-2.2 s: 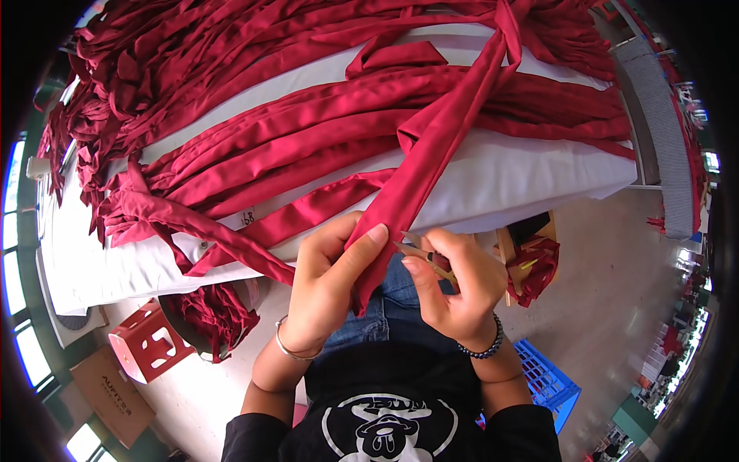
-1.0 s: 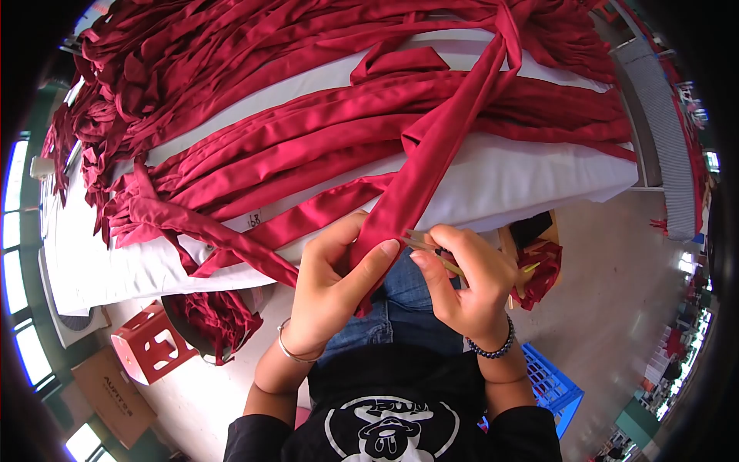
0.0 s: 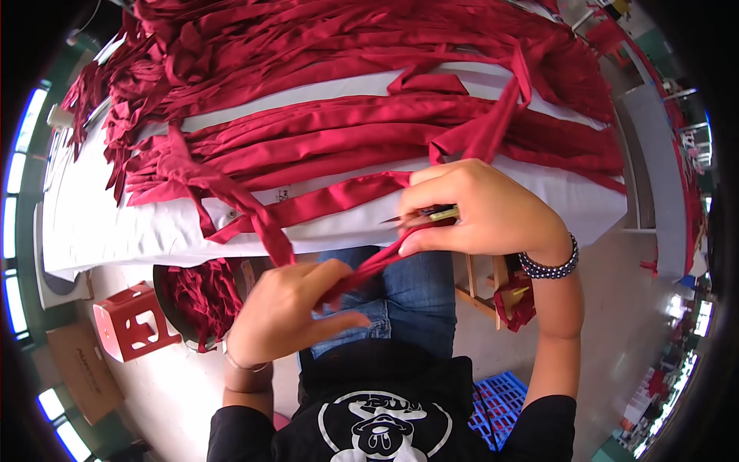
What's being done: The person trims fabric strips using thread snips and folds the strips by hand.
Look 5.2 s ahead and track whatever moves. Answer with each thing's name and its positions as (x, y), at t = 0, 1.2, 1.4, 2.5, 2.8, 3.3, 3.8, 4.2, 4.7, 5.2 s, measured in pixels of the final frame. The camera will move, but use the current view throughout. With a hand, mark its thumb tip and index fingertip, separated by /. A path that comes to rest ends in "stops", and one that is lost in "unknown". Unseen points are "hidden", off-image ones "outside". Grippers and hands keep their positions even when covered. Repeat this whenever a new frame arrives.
thread snips: (425, 215) (443, 209) (370, 219) (377, 257) (363, 221) (389, 296) (389, 264) (389, 265) (404, 268) (380, 293)
red fabric strip: (375, 263) (369, 239) (357, 263) (351, 285) (353, 272) (336, 292) (342, 290) (342, 295) (353, 286) (244, 278)
left hand: (362, 320)/(342, 288) (322, 236)/(318, 216) (345, 276)/(342, 244) (339, 295)/(340, 284) (354, 321)/(353, 300) (298, 257)/(297, 246) (327, 292)/(315, 277) (334, 289)/(320, 281) (341, 298)/(331, 294) (86, 259)/(85, 231)
right hand: (411, 253)/(415, 227) (405, 208)/(413, 200) (333, 251)/(339, 232) (343, 281)/(343, 250) (323, 249)/(330, 244) (351, 306)/(350, 287) (341, 283)/(343, 267) (337, 280)/(341, 266) (349, 280)/(354, 269) (351, 308)/(341, 273)

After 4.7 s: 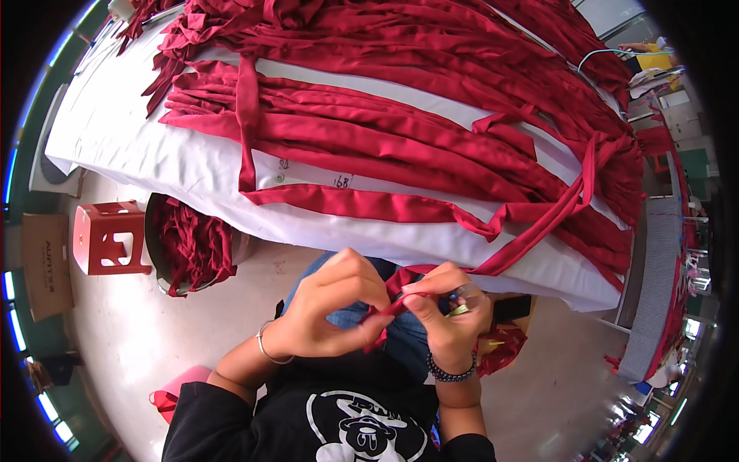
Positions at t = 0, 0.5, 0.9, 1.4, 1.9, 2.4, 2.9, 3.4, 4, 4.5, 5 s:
thread snips: (457, 303) (413, 314) (398, 290) (379, 257) (359, 224) (379, 231) (400, 238) (400, 283) (404, 237) (398, 275) (416, 288)
red fabric strip: (395, 300) (305, 263) (342, 86) (372, 107) hidden hidden hidden hidden hidden hidden hidden
red fabric strip: (410, 208) (410, 208) (410, 208) (410, 208) (338, 227) (355, 311) (352, 273) (354, 280) (363, 267) (354, 279) (361, 276)
left hand: (386, 310)/(382, 305) (107, 168)/(119, 131) unknown
right hand: (401, 297)/(409, 288) (378, 318)/(383, 283) (461, 198)/(477, 166) (441, 171)/(448, 153) (343, 237)/(348, 218) (349, 341)/(370, 322) (351, 253)/(355, 252) (362, 281)/(360, 282) (362, 248)/(361, 249) (358, 280)/(359, 266) (368, 280)/(374, 275)

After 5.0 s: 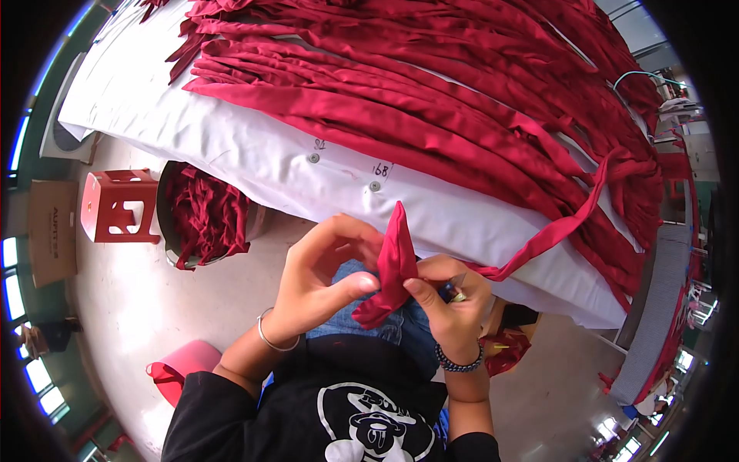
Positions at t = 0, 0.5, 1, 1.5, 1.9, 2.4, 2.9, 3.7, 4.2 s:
thread snips: (453, 291) (472, 278) (463, 289) (457, 329) (467, 312) (466, 325) (543, 343) (538, 364) hidden
red fabric strip: (395, 271) (412, 279) (405, 288) (414, 278) (417, 281) (440, 276) (500, 274) stops
left hand: (380, 277)/(380, 243) (399, 296)/(399, 279) (397, 305)/(394, 298) (396, 296)/(398, 287) (404, 290)/(405, 264) (428, 303)/(428, 285) (439, 300)/(441, 300) (463, 322)/(474, 319) (456, 334)/(470, 334)
right hand: (405, 277)/(411, 273) (407, 289)/(423, 276) (404, 295)/(417, 288) (408, 307)/(427, 286) (410, 295)/(423, 284) (430, 308)/(445, 296) (558, 340)/(535, 330) (548, 357)/(550, 347) (481, 372)/(499, 336)

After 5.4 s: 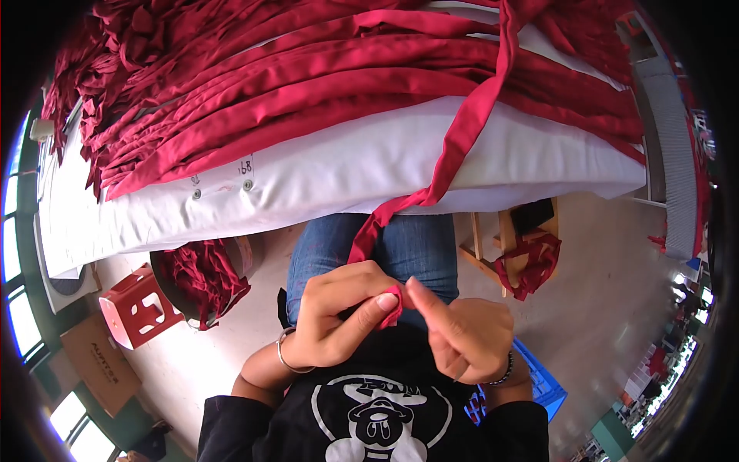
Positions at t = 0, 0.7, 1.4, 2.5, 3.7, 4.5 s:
thread snips: hidden hidden hidden (484, 316) (496, 147) (470, 227)
red fabric strip: (404, 202) (403, 204) (404, 205) (426, 199) (405, 224) (427, 172)
left hand: (390, 301)/(400, 296) (376, 284)/(394, 281) (373, 291)/(392, 282) (331, 294)/(342, 286) (72, 346)/(67, 348) (244, 166)/(224, 126)
right hand: (427, 333)/(417, 281) (456, 302)/(440, 272) (431, 321)/(408, 289) (466, 302)/(457, 274) (455, 142)/(483, 139) (418, 202)/(413, 151)

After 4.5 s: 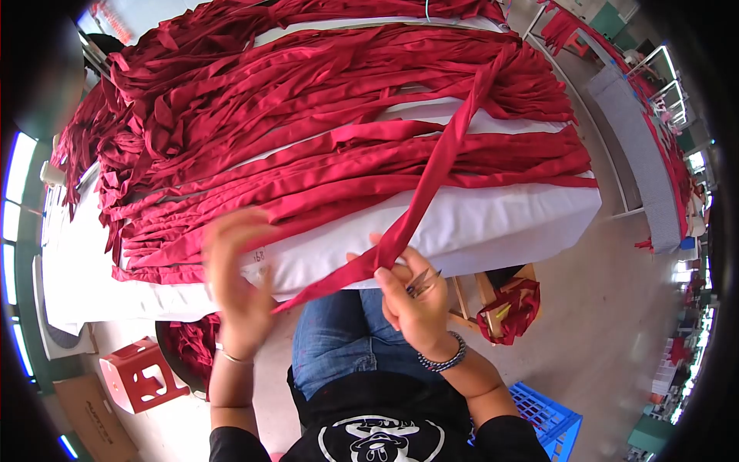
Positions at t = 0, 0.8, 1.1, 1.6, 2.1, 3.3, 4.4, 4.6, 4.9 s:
thread snips: (420, 283) (430, 226) (450, 242) (415, 315) (472, 265) hidden (437, 323) (459, 268) (472, 275)
red fabric strip: (387, 252) (373, 254) (380, 248) (382, 289) (394, 298) (411, 302) (395, 302) (415, 304) (407, 312)
left hand: (271, 255)/(259, 230) (331, 288)/(339, 286) (308, 259)/(309, 260) (388, 283)/(380, 275) (370, 300)/(372, 303) (400, 289)/(403, 276) (403, 284)/(399, 265) (410, 321)/(405, 296) (393, 341)/(385, 316)
right hand: (382, 272)/(377, 239) (399, 214)/(394, 218) (417, 224)/(398, 232) (383, 317)/(377, 312) (437, 255)/(429, 255) (434, 285)/(418, 312) (408, 314)/(399, 313) (432, 259)/(419, 260) (436, 263)/(426, 259)

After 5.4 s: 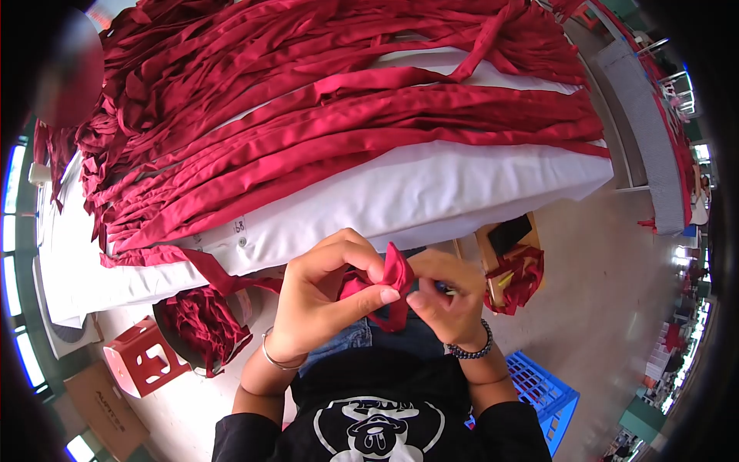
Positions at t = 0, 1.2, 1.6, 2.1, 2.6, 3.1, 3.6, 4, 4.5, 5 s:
thread snips: (443, 289) (463, 315) (457, 334) (643, 271) (694, 235) (445, 355) hidden hidden hidden (494, 51)
red fabric strip: (390, 283) (389, 296) (383, 300) (383, 287) (418, 297) (281, 311) (299, 279) (355, 181) (392, 188) (389, 186)
left hand: (393, 294)/(387, 275) (385, 303)/(382, 291) (368, 294)/(359, 269) (393, 307)/(396, 295) (361, 319)/(361, 306) (413, 325)/(421, 283) (152, 273)/(146, 262) (162, 257)/(157, 248) (155, 247)/(148, 240) (199, 233)/(195, 221)
right hand: (399, 287)/(398, 274) (390, 309)/(398, 286) (398, 308)/(407, 298) (388, 319)/(394, 315) (705, 242)/(703, 223) (431, 331)/(438, 232) (660, 143)/(650, 117) (652, 130)/(651, 113) (623, 133)/(624, 124) (477, 51)/(501, 71)

